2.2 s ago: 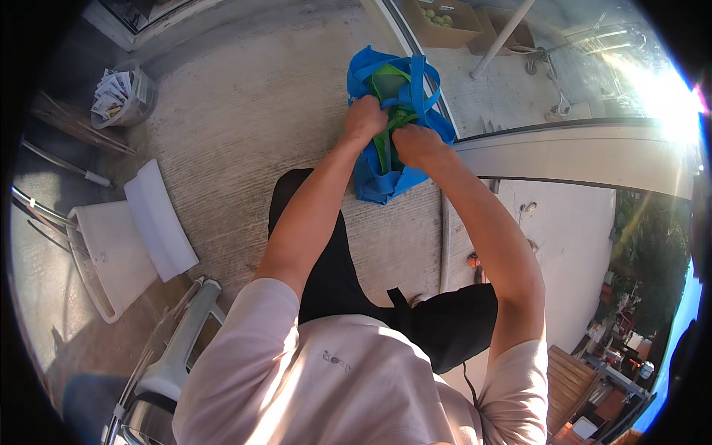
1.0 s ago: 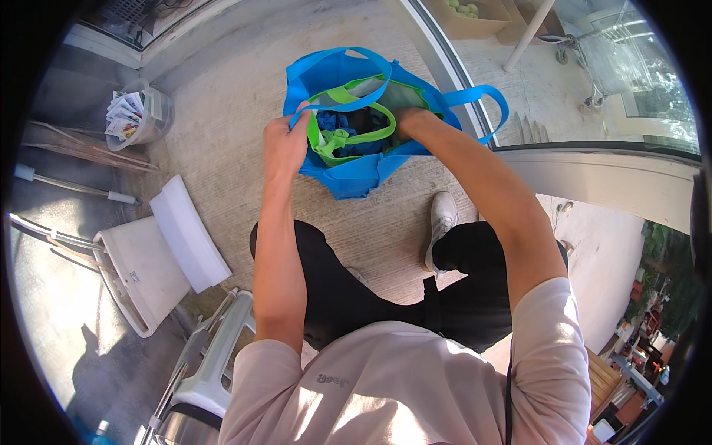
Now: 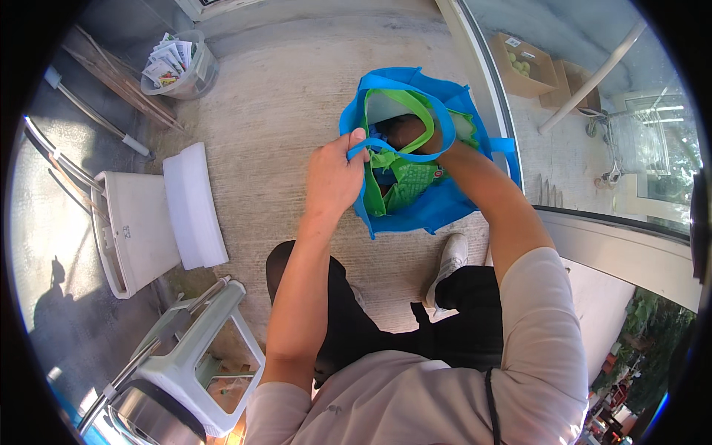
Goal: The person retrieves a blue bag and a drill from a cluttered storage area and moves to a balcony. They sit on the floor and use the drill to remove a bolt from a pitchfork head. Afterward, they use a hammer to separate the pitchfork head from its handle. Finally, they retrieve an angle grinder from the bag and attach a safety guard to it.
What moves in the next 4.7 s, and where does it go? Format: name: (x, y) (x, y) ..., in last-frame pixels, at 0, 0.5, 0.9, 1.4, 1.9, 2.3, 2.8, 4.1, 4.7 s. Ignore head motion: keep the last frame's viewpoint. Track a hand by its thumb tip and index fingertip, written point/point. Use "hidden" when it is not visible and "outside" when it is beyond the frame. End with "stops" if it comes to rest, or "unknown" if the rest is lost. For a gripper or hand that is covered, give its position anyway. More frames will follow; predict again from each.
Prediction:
blue tote bag: (421, 154) (431, 170) (422, 156) (411, 154) (405, 153) (384, 150) (275, 129) (233, 94) (249, 110)
green bag with knotted handles: (403, 154) (415, 168) (412, 145) (411, 130) (412, 130) (393, 114) hidden (218, 90) (230, 110)
orange and black angle grinder: hidden hidden hidden (490, 129) (545, 89) (575, 39) outside (359, 78) (358, 79)
left hand: (364, 133)/(360, 160) (398, 148)/(387, 173) (368, 115)/(371, 148) (353, 99)/(361, 138) (338, 92)/(343, 121) (288, 85)/(296, 110) (181, 116)/(199, 132) (185, 106)/(194, 68) (209, 64)/(210, 48)
right hand: (393, 135)/(391, 131) (410, 150)/(408, 144) (455, 159)/(448, 149) (577, 124)/(559, 102) (633, 134)/(626, 96) (645, 99)/(641, 89) (557, 27)/(560, 33) (360, 89)/(349, 78) (254, 141)/(252, 132)

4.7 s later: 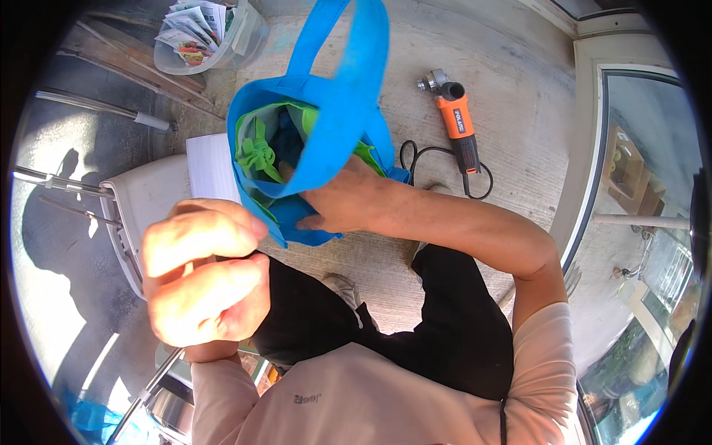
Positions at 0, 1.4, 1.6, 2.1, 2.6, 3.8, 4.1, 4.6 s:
blue tote bag: (306, 150) (320, 158) (298, 161) (280, 179) (213, 218) (276, 181) (267, 185) (270, 185)
green bag with knotted handles: (278, 145) (281, 155) (274, 160) (265, 177) (193, 199) (263, 180) (256, 188) (254, 174)
left hand: (255, 245)/(256, 264) (171, 118)/(184, 71) (192, 133)/(201, 77) (203, 163)/(191, 103) (160, 203)/(152, 124) (177, 201)/(161, 126) (172, 203)/(166, 118) (189, 168)/(166, 114)
right hand: (311, 207)/(308, 185) (330, 230)/(331, 231) (300, 195)/(300, 194) (343, 176)/(345, 163) (284, 182)/(276, 171) (320, 202)/(316, 194) (322, 214)/(323, 214) (305, 116)/(299, 102)

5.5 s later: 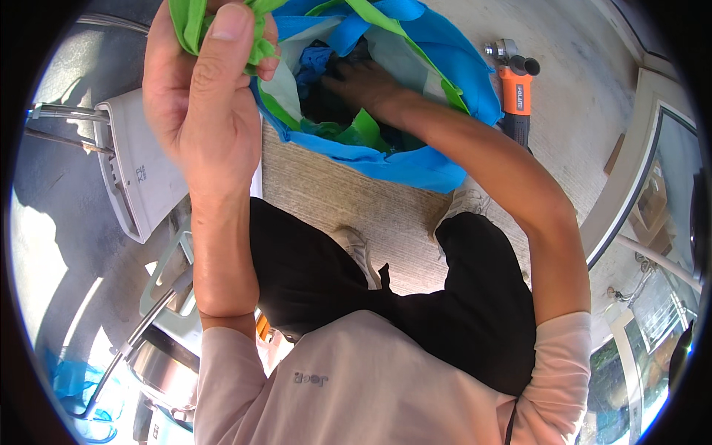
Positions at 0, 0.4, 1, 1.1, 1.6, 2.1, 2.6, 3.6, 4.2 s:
blue tote bag: (378, 98) (378, 96) (397, 94) (396, 96) (405, 95) (405, 88) (396, 90) (390, 95) (380, 93)
green bag with knotted handles: (356, 83) (355, 78) (377, 100) (379, 98) (382, 88) (378, 85) (362, 98) (370, 90) (353, 78)
black rectangular metal bracket: hidden hidden (390, 117) (385, 114) (412, 121) (417, 117) (344, 71) (361, 70) hidden
crumpled blue cloth: (315, 65) (315, 65) (360, 90) (361, 88) (387, 99) hidden hidden hidden hidden
left hand: (215, 27)/outside (221, 41)/outside (293, 75)/outside (307, 80)/outside (342, 77)/outside (327, 78)/outside (315, 56)/outside (284, 62)/outside (281, 94)/(222, 7)
right hand: (349, 96)/(325, 78) (349, 93)/(329, 61) (427, 130)/(416, 88) (434, 127)/(428, 86) (461, 104)/(455, 103) (480, 119)/(470, 110) (340, 68)/(345, 64) (387, 33)/(380, 24) (312, 50)/(305, 41)

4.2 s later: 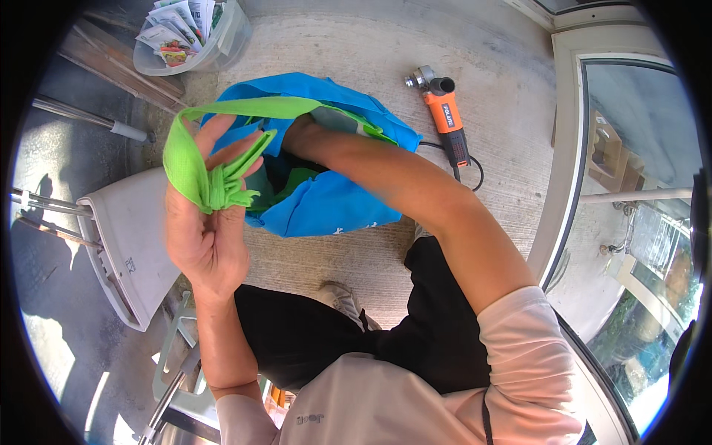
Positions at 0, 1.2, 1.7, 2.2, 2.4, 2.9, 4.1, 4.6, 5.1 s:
blue tote bag: (314, 158) (308, 144) stops
green bag with knotted handles: (289, 150) (275, 149) stops
orange and black angle grinder: (447, 117) (447, 117) (447, 117) (435, 119) (443, 133) (446, 167) (428, 156) stops
black semicircular grinder guard: hidden (451, 130) (432, 131) (398, 97) (411, 90) (442, 84) (414, 82) (422, 80) (436, 80)
left hand: (232, 184)/(175, 123) (170, 206)/(110, 170) (417, 128)/(413, 114) (387, 109)/(379, 112) (400, 101)/(389, 101) (443, 100)/(431, 81) (398, 87)/(403, 85) (408, 85)/(408, 85) (429, 82)/(426, 81)
right hand: (252, 130)/(245, 122) (458, 139)/(451, 133) (457, 113)/(452, 104) (433, 86)/(438, 83) (458, 97)/(452, 99) (479, 123)/(463, 118) (457, 122)/(447, 126) (457, 122)/(444, 126) (458, 133)/(445, 136)

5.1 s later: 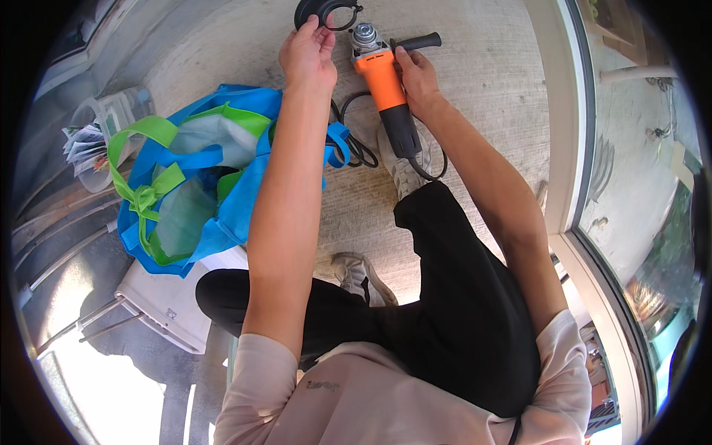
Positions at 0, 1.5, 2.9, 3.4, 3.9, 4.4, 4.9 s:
black semicircular grinder guard: (323, 11) (357, 23) (355, 25) (337, 29) (314, 70) (317, 75) (312, 80)
left hand: (314, 19)/(312, 20) (345, 39)/(346, 43) (351, 38)/(348, 40) (333, 38)/(339, 27) (290, 41)/(322, 15) (319, 57)/(324, 30) (293, 54)/(320, 51)
right hand: (398, 47)/(390, 56) (378, 17)/(373, 15) (405, 68)/(408, 69) (378, 95)/(392, 65) (379, 101)/(411, 56) (386, 110)/(413, 65) (392, 103)/(417, 73)

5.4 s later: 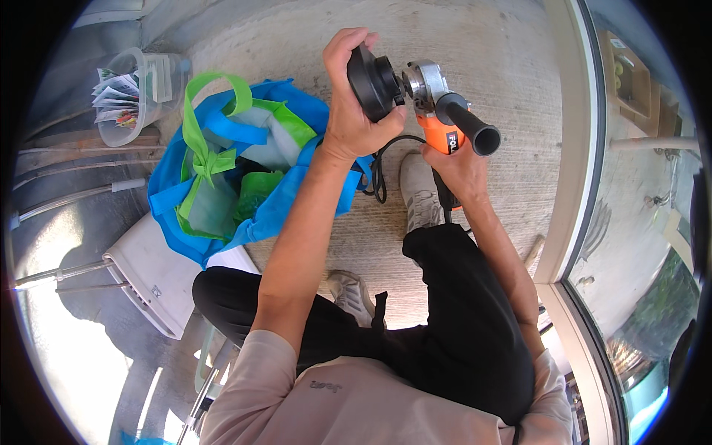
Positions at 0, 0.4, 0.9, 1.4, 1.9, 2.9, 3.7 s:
orange and black angle grinder: (439, 128) (437, 127) (436, 128) (417, 126) (423, 132) (432, 139) (431, 158)
black semicircular grinder guard: (373, 82) (390, 90) (385, 84) (383, 83) (383, 86) (426, 88) (455, 90)
left hand: (404, 105)/(365, 33) (397, 107)/(394, 43) (400, 102)/(384, 35) (392, 62)/(390, 29) (360, 48)/(385, 45) (440, 127)/(412, 37) (456, 121)/(428, 32)
right hand: (429, 147)/(451, 118) (430, 145)/(453, 122) (423, 146)/(448, 124) (401, 150)/(431, 128) (406, 151)/(435, 123) (424, 151)/(427, 110) (428, 158)/(409, 126)

